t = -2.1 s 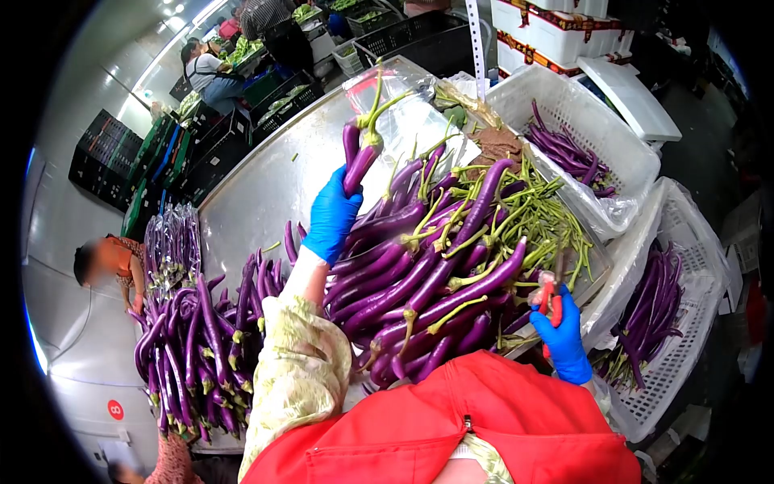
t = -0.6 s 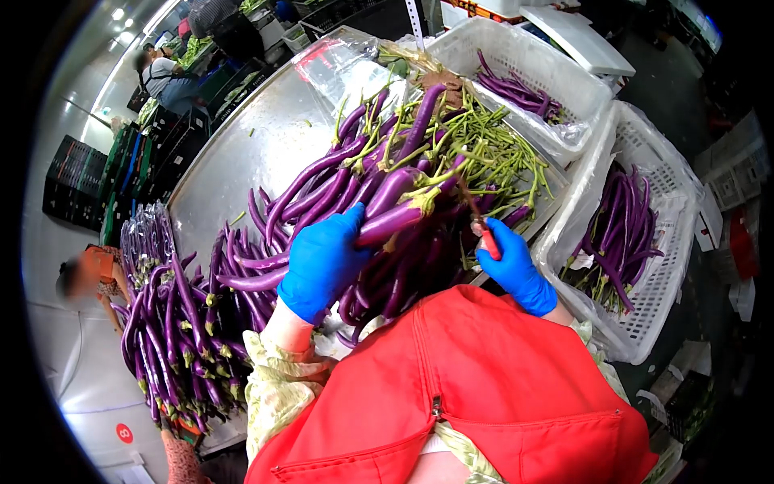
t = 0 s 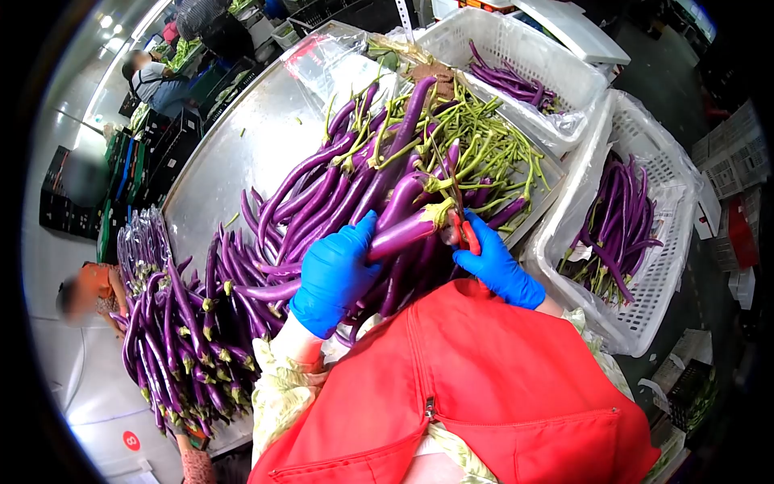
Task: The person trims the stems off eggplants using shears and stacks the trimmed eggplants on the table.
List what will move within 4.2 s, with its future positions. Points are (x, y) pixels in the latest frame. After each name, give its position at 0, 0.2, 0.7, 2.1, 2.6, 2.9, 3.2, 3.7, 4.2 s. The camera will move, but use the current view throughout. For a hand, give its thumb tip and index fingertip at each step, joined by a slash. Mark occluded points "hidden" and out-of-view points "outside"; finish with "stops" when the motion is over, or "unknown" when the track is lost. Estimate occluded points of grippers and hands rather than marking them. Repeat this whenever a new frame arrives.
red-handled shears: (461, 218) (470, 225) (496, 203) (504, 170) (497, 165) (493, 164) (506, 165) (427, 177) (457, 183)
bunch of purple eggplants: (353, 252) (343, 251) (128, 277) hidden hidden hidden hidden hidden hidden
bunch of purple eggplants: hidden hidden hidden (285, 160) (294, 126) (322, 134) (291, 102) (287, 122) (363, 147)
left hand: (373, 257)/(375, 213) (374, 258)/(365, 216) (110, 270)/(109, 259) (142, 202)/(147, 189) (311, 115)/(314, 119) (341, 128)/(344, 128) (308, 91)/(302, 76) (285, 126)/(277, 66) (354, 146)/(378, 85)
right hand: (456, 253)/(450, 215) (459, 246)/(454, 221) (483, 222)/(483, 189) (484, 180)/(491, 156) (478, 182)/(483, 165) (475, 185)/(476, 162) (486, 189)/(490, 162) (418, 228)/(409, 173) (441, 238)/(429, 175)

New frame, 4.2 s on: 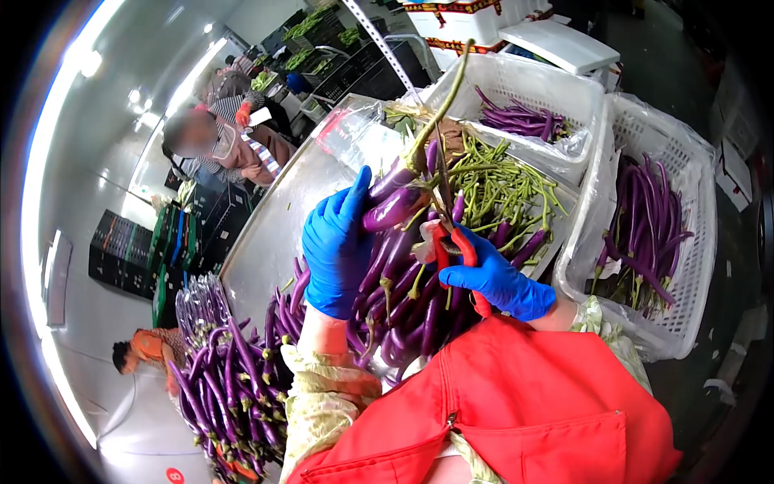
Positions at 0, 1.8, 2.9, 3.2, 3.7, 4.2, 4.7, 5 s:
red-handled shears: (450, 230) (471, 236) (485, 225) (476, 229) (496, 225) (470, 239) (434, 257) (465, 251)
bunch of purple eggplants: (369, 215) (192, 394) (188, 394) (188, 394) (188, 394) hidden hidden hidden
long purple eggplant: hidden hidden hidden hidden hidden (238, 391) (243, 413) (169, 392)
left hand: (365, 216)/(368, 170) (190, 405)/(180, 410) (221, 402)/(192, 388) (206, 399)/(188, 390) (227, 397)/(198, 377) (243, 386)/(214, 382) (227, 392)/(223, 391) (179, 379)/(150, 377)
right hand: (442, 276)/(428, 228) (467, 257)/(460, 227) (478, 245)/(478, 216) (469, 248)/(469, 219) (488, 249)/(487, 219) (458, 240)/(453, 213) (437, 285)/(422, 248) (459, 275)/(456, 237)

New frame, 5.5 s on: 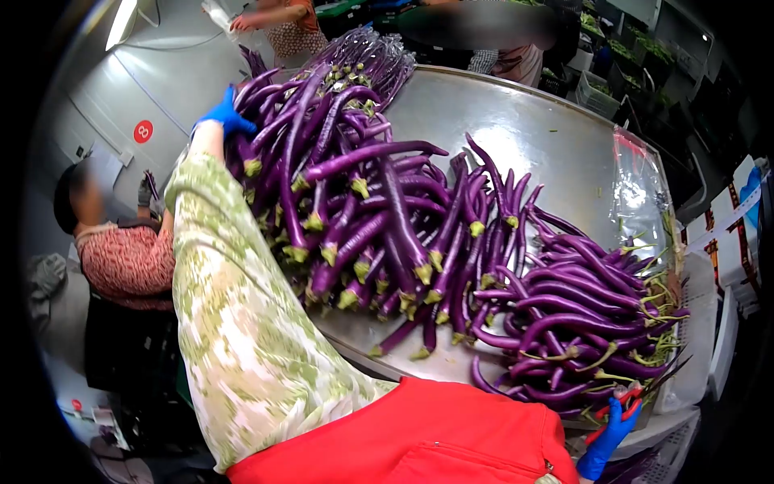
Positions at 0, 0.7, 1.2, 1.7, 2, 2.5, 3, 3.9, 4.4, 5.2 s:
red-handled shears: (631, 398) (618, 351) (628, 364) (646, 412) (648, 430) (648, 419) (644, 413) (640, 411) (646, 412) (641, 392)
long purple eggplant: (242, 103) (224, 138) hidden hidden hidden hidden hidden hidden hidden hidden
bunch of purple eggplants: hidden hidden (584, 290) (584, 290) (584, 290) (584, 290) (585, 289) (596, 302) (608, 282) (598, 319)
left hand: (247, 127)/(232, 82) (232, 154)/(223, 134) (218, 119)/(210, 105) (537, 262)/(558, 239) (622, 340)/(642, 307) (613, 310)/(633, 291) (616, 318)/(621, 305) (630, 356)/(635, 323) (645, 334)/(657, 299) (635, 366)/(655, 335)
right hand: (614, 402)/(634, 386) (603, 361)/(627, 337) (605, 373)/(632, 346) (621, 417)/(645, 399) (628, 433)/(647, 420) (630, 422)/(647, 408) (628, 417)/(645, 402) (625, 415)/(641, 399) (628, 423)/(651, 403) (627, 410)/(646, 385)

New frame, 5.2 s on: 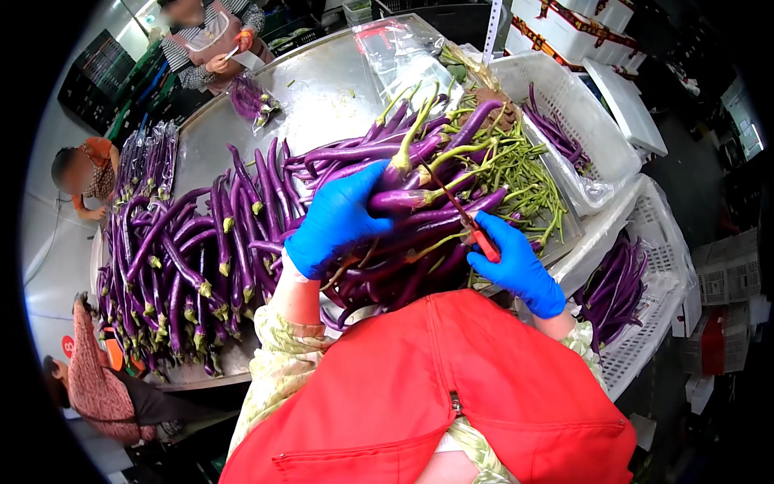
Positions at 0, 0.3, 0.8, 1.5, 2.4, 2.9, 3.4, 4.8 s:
red-handled shears: (472, 226) (469, 226) (486, 214) (482, 208) (485, 198) (467, 205) (442, 232) (455, 216)
bunch of purple eggplants: (357, 203) (357, 215) (368, 227) (377, 228) (196, 195) (312, 229) (261, 220) (320, 229)
left hand: (396, 216)/(394, 167) (393, 226)/(396, 173) (397, 237)/(400, 193) (397, 237)/(404, 193) (182, 194)/(172, 133) (332, 237)/(332, 205) (279, 218)/(270, 182) (304, 250)/(306, 195)
right hand: (471, 257)/(473, 215) (474, 251)/(472, 217) (502, 244)/(487, 204) (499, 234)/(484, 198) (473, 237)/(464, 200) (456, 239)/(446, 207) (444, 263)/(429, 228) (439, 226)/(436, 200)

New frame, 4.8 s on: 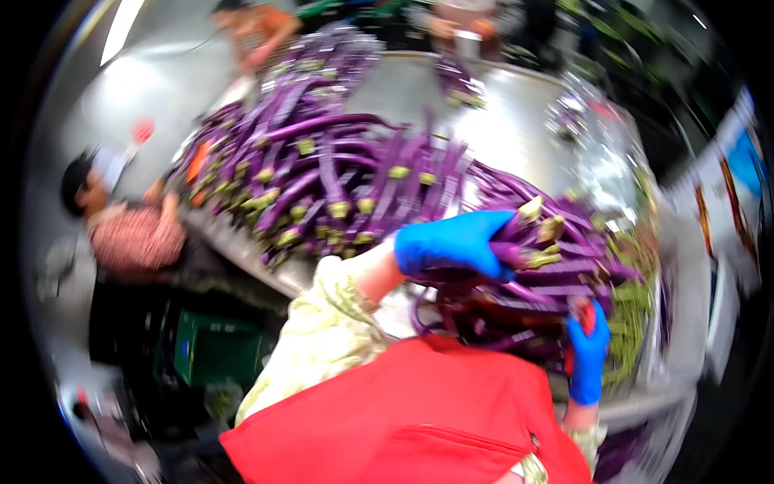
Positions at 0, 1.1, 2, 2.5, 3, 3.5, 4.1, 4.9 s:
red-handled shears: (583, 317) (620, 335) (615, 373) (626, 379) (614, 373) (608, 330) (622, 296) (632, 301)
bunch of purple eggplants: hidden hidden (460, 219) (554, 274) (551, 281) (584, 334) (622, 271) (601, 281)
left hand: (504, 270)/(526, 226) (214, 107)/(226, 101) (467, 257)/(468, 242) (555, 296)/(559, 276) (545, 297)/(547, 280) (575, 335)/(616, 335) (640, 267)/(638, 264) (612, 278)/(615, 283)
right hand: (568, 316)/(579, 294) (590, 343)/(609, 320) (590, 377)/(612, 360) (609, 377)/(623, 366) (599, 373)/(608, 363) (595, 357)/(593, 316) (588, 305)/(612, 279) (613, 323)/(634, 291)

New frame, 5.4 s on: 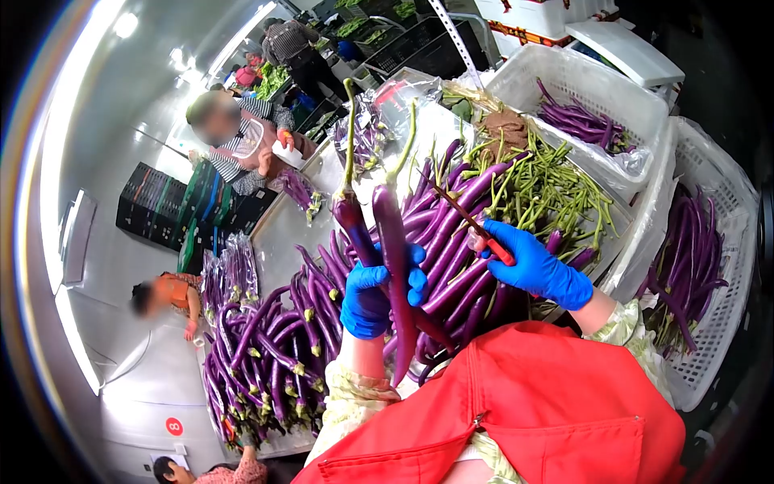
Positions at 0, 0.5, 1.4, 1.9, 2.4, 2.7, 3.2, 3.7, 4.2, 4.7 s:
red-handled shears: (481, 232) (483, 229) (484, 240) (515, 211) (510, 205) (521, 199) (534, 201) (535, 194) (520, 189) (486, 244)
bunch of purple eggplants: (387, 269) (413, 288) (429, 295) (224, 328) (204, 366) hidden hidden hidden hidden hidden
bunch of purple eggplants: hidden hidden hidden hidden hidden (377, 208) (424, 191) (434, 153) (252, 76) (400, 283)
left hand: (381, 276)/(419, 252) (404, 291)/(439, 269) (425, 305)/(454, 288) (207, 334)/(206, 315) (183, 358)/(183, 349) (278, 239)/(285, 225) (422, 172)/(429, 189) (445, 168)/(444, 159) (286, 83)/(294, 49) (408, 274)/(425, 250)
right hand: (488, 262)/(474, 229) (485, 260)/(472, 225) (495, 271)/(481, 238) (506, 233)/(501, 204) (500, 234)/(500, 205) (507, 226)/(511, 207) (519, 226)/(520, 209) (521, 218)/(519, 210) (508, 224)/(508, 184) (490, 259)/(481, 228)

